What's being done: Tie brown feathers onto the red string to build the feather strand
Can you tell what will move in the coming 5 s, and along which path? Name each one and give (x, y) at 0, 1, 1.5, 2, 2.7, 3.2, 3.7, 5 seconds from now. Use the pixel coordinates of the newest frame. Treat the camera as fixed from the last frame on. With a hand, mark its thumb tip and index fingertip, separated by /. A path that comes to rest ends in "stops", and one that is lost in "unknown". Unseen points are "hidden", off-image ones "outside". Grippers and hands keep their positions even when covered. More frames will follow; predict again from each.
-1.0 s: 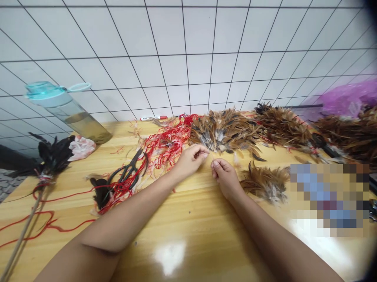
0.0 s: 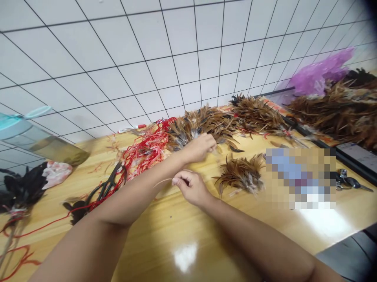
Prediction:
small bunch of brown feathers: (166, 181) (183, 161) (184, 161) (185, 157) (194, 151) (196, 149) (194, 150) (197, 150)
left hand: (209, 147)/(211, 150) (187, 161)/(185, 160) (186, 160)/(187, 163) (182, 155)/(183, 156) (178, 140)/(177, 143) (192, 150)/(189, 152) (194, 153)/(189, 155) (194, 151)/(190, 150)
right hand: (176, 177)/(175, 184) (183, 163)/(187, 169) (182, 164)/(187, 171) (183, 163)/(187, 169) (189, 157)/(192, 163) (193, 156)/(194, 161) (191, 158)/(192, 162) (196, 154)/(198, 160)

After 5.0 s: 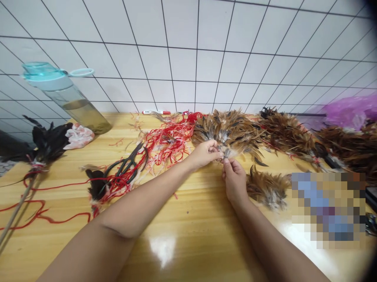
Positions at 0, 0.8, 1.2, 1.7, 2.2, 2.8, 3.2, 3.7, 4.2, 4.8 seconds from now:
small bunch of brown feathers: (227, 154) (227, 154) (234, 153) (236, 152) (234, 153) (231, 153) (232, 153) (237, 152) (235, 153) (231, 154)
left hand: (226, 155)/(219, 152) (224, 159)/(220, 157) (216, 152)/(219, 153) (218, 160)/(218, 163) (221, 149)/(221, 145) (226, 154)/(223, 151) (226, 155)/(224, 153) (217, 154)/(221, 155) (215, 154)/(217, 156) (224, 156)/(221, 157)

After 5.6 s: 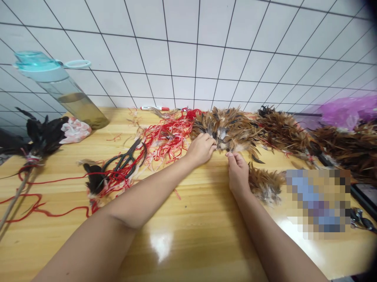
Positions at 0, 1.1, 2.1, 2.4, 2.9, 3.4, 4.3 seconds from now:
small bunch of brown feathers: (236, 148) (231, 148) (214, 138) (215, 139) (213, 141) (224, 135) (219, 137)
left hand: (215, 145)/(215, 145) (205, 146)/(206, 146) (205, 141)/(202, 142) (206, 143)/(203, 144) (206, 145)/(204, 146) (211, 149)/(212, 149) (206, 142)/(203, 144)
right hand: (230, 153)/(227, 157) (227, 154)/(224, 158) (210, 144)/(210, 147) (209, 145)/(209, 149) (207, 147)/(208, 151) (222, 138)/(220, 143) (212, 144)/(211, 146)

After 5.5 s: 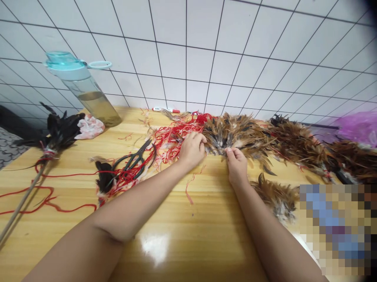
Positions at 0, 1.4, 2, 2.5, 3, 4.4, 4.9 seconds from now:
small bunch of brown feathers: (233, 143) (229, 146) (224, 147) (233, 143) (229, 145) (226, 145) (220, 147)
left hand: (201, 145)/(207, 144) (211, 149)/(214, 151) (215, 152)/(212, 152) (210, 146)/(213, 146) (210, 150)/(210, 151) (209, 144)/(210, 145) (216, 155)/(211, 159)
right hand: (228, 147)/(226, 152) (222, 150)/(220, 154) (217, 153)/(216, 157) (228, 147)/(226, 152) (222, 150)/(221, 154) (220, 151)/(221, 156) (218, 157)/(214, 160)

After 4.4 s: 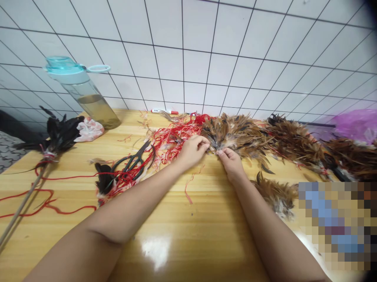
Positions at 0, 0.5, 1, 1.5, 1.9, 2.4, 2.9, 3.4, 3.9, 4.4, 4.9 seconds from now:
small bunch of brown feathers: (224, 144) (219, 146) (216, 145) (216, 148) (225, 144) (230, 143) (227, 143) (225, 142) (225, 144) (218, 147) (219, 148)
left hand: (207, 144)/(208, 145) (215, 155)/(209, 159) (214, 150)/(211, 151) (217, 155)/(215, 153) (207, 151)/(211, 151) (207, 147)/(204, 150) (196, 155)/(196, 156) (188, 148)/(191, 149) (206, 152)/(207, 154) (209, 151)/(208, 153) (211, 150)/(210, 150)
right hand: (218, 151)/(220, 156) (216, 157)/(213, 160) (212, 154)/(209, 154) (211, 157)/(214, 160) (221, 148)/(222, 152) (225, 146)/(224, 153) (223, 148)/(220, 153) (221, 148)/(218, 153) (221, 149)/(218, 154) (214, 153)/(212, 157) (213, 154)/(213, 159)

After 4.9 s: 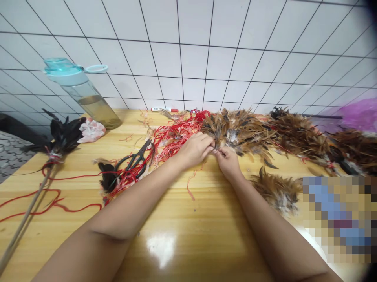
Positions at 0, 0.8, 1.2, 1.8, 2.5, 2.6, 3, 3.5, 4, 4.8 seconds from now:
small bunch of brown feathers: (220, 144) (227, 140) (226, 139) (224, 140) (225, 141) (225, 141) (222, 143) (220, 143) (223, 142) (219, 145)
left hand: (212, 146)/(211, 146) (209, 142)/(209, 144) (205, 147)/(208, 147) (202, 148)/(208, 148) (205, 151)/(207, 150) (206, 149)/(207, 150) (208, 148)/(208, 149) (206, 149)/(207, 150) (205, 149)/(206, 149) (207, 145)/(205, 146)
right hand: (214, 150)/(214, 155) (222, 146)/(222, 153) (223, 145)/(224, 153) (220, 146)/(220, 153) (220, 146)/(221, 153) (220, 146)/(221, 153) (218, 148)/(219, 155) (215, 149)/(216, 155) (218, 147)/(219, 154) (215, 150)/(215, 155)

